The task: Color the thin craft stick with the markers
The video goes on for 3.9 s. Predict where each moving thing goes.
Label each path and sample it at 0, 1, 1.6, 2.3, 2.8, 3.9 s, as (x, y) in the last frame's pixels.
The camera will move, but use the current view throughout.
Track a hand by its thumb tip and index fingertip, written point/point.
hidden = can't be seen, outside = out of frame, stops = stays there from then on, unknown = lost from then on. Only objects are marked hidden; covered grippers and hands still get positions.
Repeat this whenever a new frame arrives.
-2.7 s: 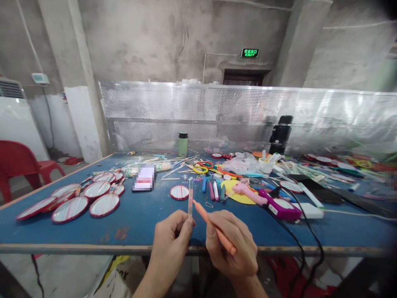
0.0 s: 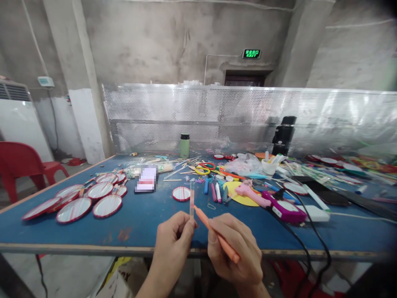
orange marker: (217, 234) (221, 228) (226, 224) stops
right hand: (214, 228)/(208, 224) (218, 224)/(212, 220) (223, 223)/(219, 215) stops

